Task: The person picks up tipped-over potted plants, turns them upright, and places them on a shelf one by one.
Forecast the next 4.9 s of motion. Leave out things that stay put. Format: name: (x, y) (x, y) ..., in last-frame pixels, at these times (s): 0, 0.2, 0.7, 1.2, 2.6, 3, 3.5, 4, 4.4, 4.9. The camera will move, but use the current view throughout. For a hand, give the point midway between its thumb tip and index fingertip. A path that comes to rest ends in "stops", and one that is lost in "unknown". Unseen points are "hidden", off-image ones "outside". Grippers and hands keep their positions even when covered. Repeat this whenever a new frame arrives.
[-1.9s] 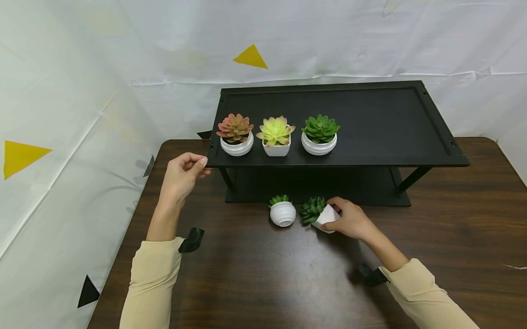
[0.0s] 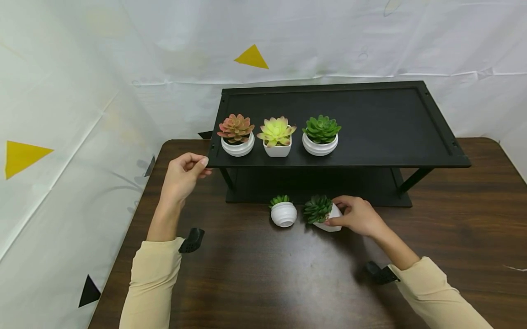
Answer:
dark green succulent in square white pot: (323, 214) (324, 214) (330, 217) (337, 219) (339, 220) (339, 221) (339, 220) (344, 217) (347, 215) (353, 205)
right hand: (327, 210) (329, 210) (339, 213) (344, 217) (343, 219) (343, 220) (344, 219) (348, 218) (351, 215) (358, 207)

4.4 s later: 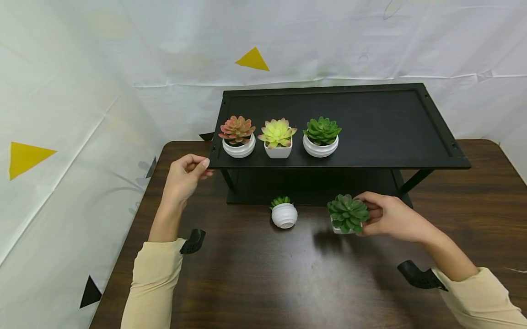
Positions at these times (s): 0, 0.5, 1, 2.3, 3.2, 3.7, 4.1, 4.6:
dark green succulent in square white pot: (348, 216) (353, 207) (357, 196) (366, 166) (368, 152) (366, 144) (365, 139) (364, 135)
right hand: (352, 216) (358, 208) (363, 198) (373, 168) (376, 154) (373, 147) (370, 142) (369, 139)

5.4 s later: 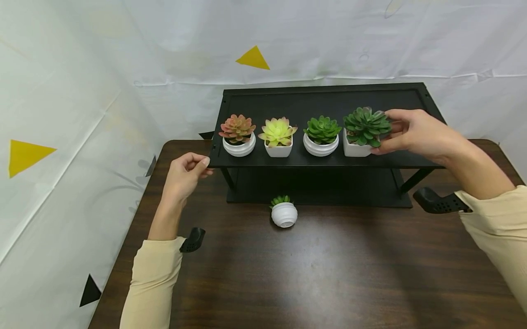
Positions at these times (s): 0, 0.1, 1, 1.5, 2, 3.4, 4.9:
right hand: (368, 138) (368, 138) (373, 137) (383, 139) (387, 154) (339, 205) (296, 210)

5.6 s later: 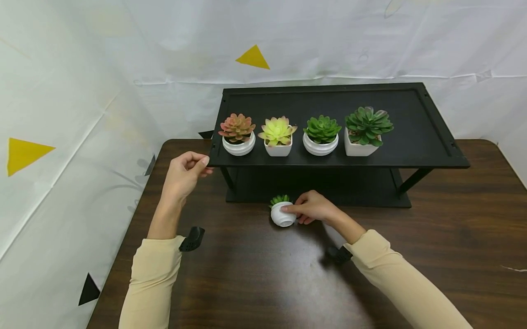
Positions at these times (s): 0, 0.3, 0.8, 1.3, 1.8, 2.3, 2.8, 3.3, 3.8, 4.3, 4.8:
green succulent in round white pot: (282, 211) (282, 211) (283, 216) (284, 221) (287, 224) (291, 227) (291, 228) (291, 228) (294, 228) (301, 228) (312, 221)
right hand: (290, 209) (290, 209) (290, 212) (291, 216) (293, 221) (296, 225) (294, 226) (295, 226) (296, 227) (304, 227) (315, 222)

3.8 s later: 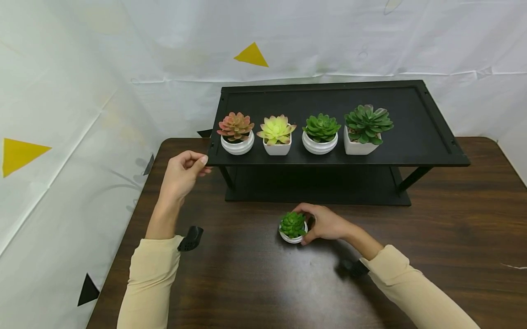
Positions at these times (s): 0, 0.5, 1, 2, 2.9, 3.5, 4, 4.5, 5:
green succulent in round white pot: (293, 228) (301, 227) (311, 220) (334, 206) (366, 188) (401, 164) (410, 153) (416, 147) (415, 141)
right hand: (296, 226) (303, 226) (315, 221) (335, 209) (366, 191) (398, 171) (408, 159) (411, 151) (414, 142)

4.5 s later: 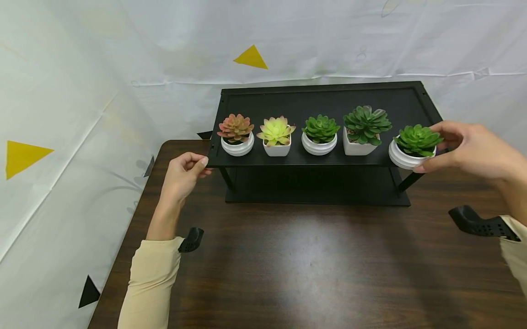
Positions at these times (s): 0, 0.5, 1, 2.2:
green succulent in round white pot: (414, 147) (414, 141) (411, 137) hidden
right hand: (410, 152) (413, 142) (413, 136) unknown

